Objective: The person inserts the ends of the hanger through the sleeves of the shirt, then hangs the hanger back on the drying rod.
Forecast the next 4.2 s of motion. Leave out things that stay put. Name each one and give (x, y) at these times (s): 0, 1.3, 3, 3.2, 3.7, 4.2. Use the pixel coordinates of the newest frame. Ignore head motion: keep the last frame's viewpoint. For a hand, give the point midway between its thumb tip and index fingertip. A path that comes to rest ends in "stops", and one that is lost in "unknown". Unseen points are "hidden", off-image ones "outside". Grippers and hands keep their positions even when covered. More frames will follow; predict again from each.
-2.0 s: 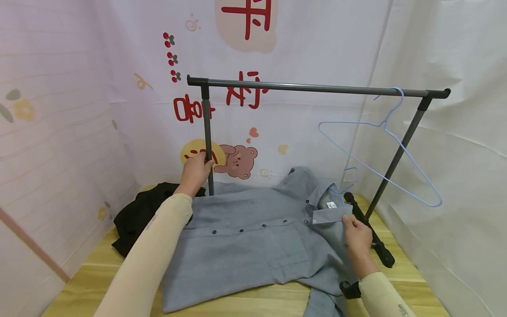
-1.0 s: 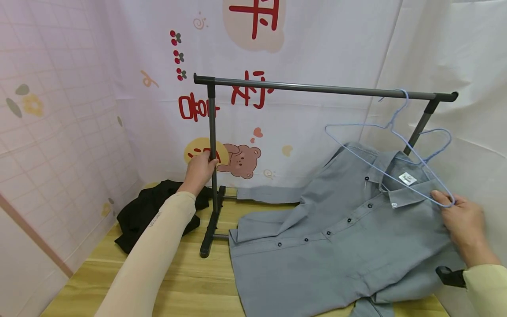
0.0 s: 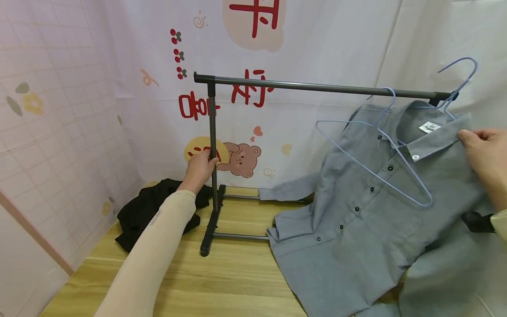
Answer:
gray-blue button shirt: (384, 210) (385, 227) stops
light blue wire hanger: (443, 109) (415, 131) stops
black button shirt: (147, 210) (157, 208) (172, 220) (179, 224) (224, 215) (234, 231)
left hand: (217, 160) (200, 182) (180, 222) (208, 230) (250, 231) (233, 209)
right hand: (457, 141) (319, 164) (213, 228) (212, 222) (257, 205) (257, 245)

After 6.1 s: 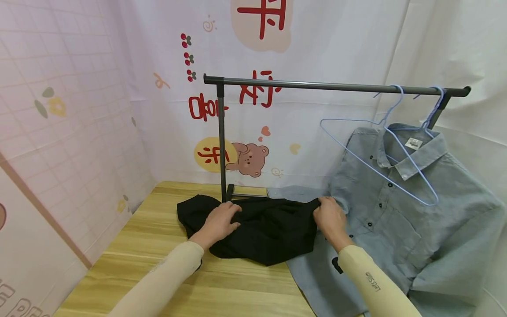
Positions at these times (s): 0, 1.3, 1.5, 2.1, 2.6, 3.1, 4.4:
black button shirt: (257, 228) (248, 230) (250, 231) (261, 226) (259, 225) (267, 224) (272, 221)
left hand: (241, 221) (268, 228) (270, 217) (265, 203) (258, 180) (270, 197) (257, 215)
right hand: (319, 204) (288, 236) (293, 232) (304, 197) (297, 205) (316, 179) (331, 184)

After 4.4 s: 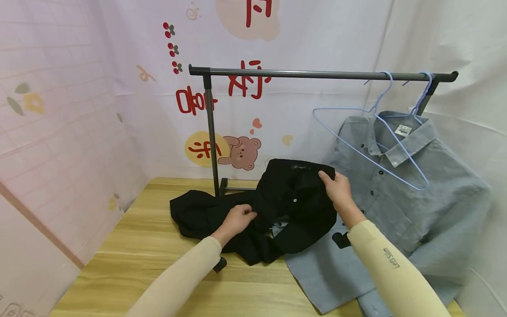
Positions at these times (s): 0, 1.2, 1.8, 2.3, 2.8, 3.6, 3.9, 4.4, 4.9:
light blue wire hanger: (372, 134) (372, 134) (372, 134) (372, 134) (372, 134) (372, 134) (372, 134) (371, 133) (364, 122)
black button shirt: (265, 214) (245, 225) stops
left hand: (250, 209) (196, 208) (249, 204) (243, 207) (239, 223) stops
right hand: (323, 175) (299, 207) (294, 206) (290, 210) (294, 215) (348, 146) (389, 111) (382, 116) (379, 108)

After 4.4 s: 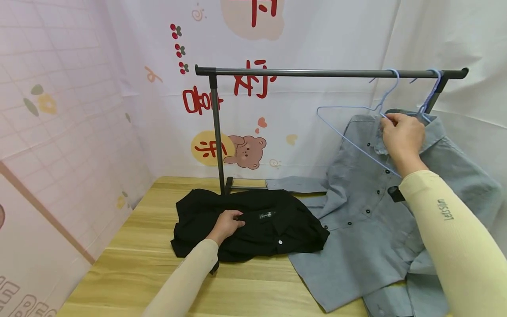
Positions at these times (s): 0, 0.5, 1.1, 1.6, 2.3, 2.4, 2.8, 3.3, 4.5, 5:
light blue wire hanger: (377, 131) (370, 121) (330, 190) (314, 201) (303, 202) (303, 202) (285, 207) (275, 202) (297, 206) (307, 205)
left hand: (245, 220) (245, 219) (245, 216) (255, 204) (258, 198) (257, 198) (260, 199) (268, 199) (217, 207) (186, 209)
right hand: (389, 114) (385, 106) (341, 174) (322, 186) (309, 185) (309, 185) (292, 190) (272, 192) (300, 197) (308, 195)

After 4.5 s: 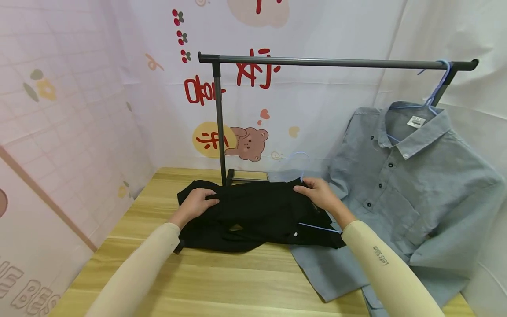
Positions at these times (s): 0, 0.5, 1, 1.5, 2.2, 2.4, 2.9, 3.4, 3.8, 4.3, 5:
light blue wire hanger: (299, 199) (309, 198) (312, 194) (325, 190) (329, 192) (328, 194) (312, 197) (300, 198) (278, 200) (268, 198) (247, 186)
black button shirt: (257, 214) (259, 212) (255, 207) (254, 201) (248, 200) (248, 205) (247, 213) (248, 216) (244, 219) (247, 219) (247, 216)
left hand: (218, 199) (188, 201) (170, 183) (168, 188) (135, 175) (134, 195) (168, 192) (241, 184) (271, 195) (260, 190) (235, 182)
right hand: (303, 190) (311, 188) (318, 185) (332, 180) (335, 182) (332, 183) (316, 188) (299, 193) (275, 198) (283, 199) (311, 187)

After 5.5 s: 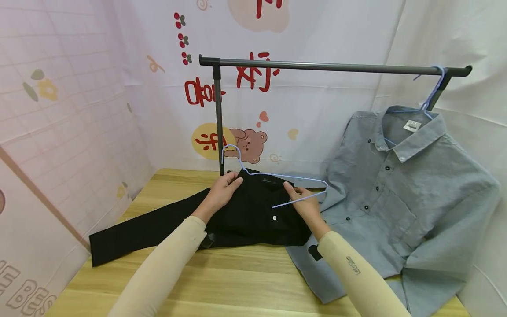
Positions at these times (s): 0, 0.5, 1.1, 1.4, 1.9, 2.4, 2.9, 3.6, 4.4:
light blue wire hanger: (250, 186) (256, 190) (246, 188) (246, 188) (244, 191) (254, 187) (248, 188) (268, 181) (249, 176)
left hand: (242, 181) (248, 184) (233, 184) (236, 183) (235, 187) (249, 180) (243, 183) (223, 187) (225, 174)
right hand: (290, 188) (287, 198) (303, 190) (309, 185) (307, 187) (281, 184) (290, 192) (297, 188) (300, 183)

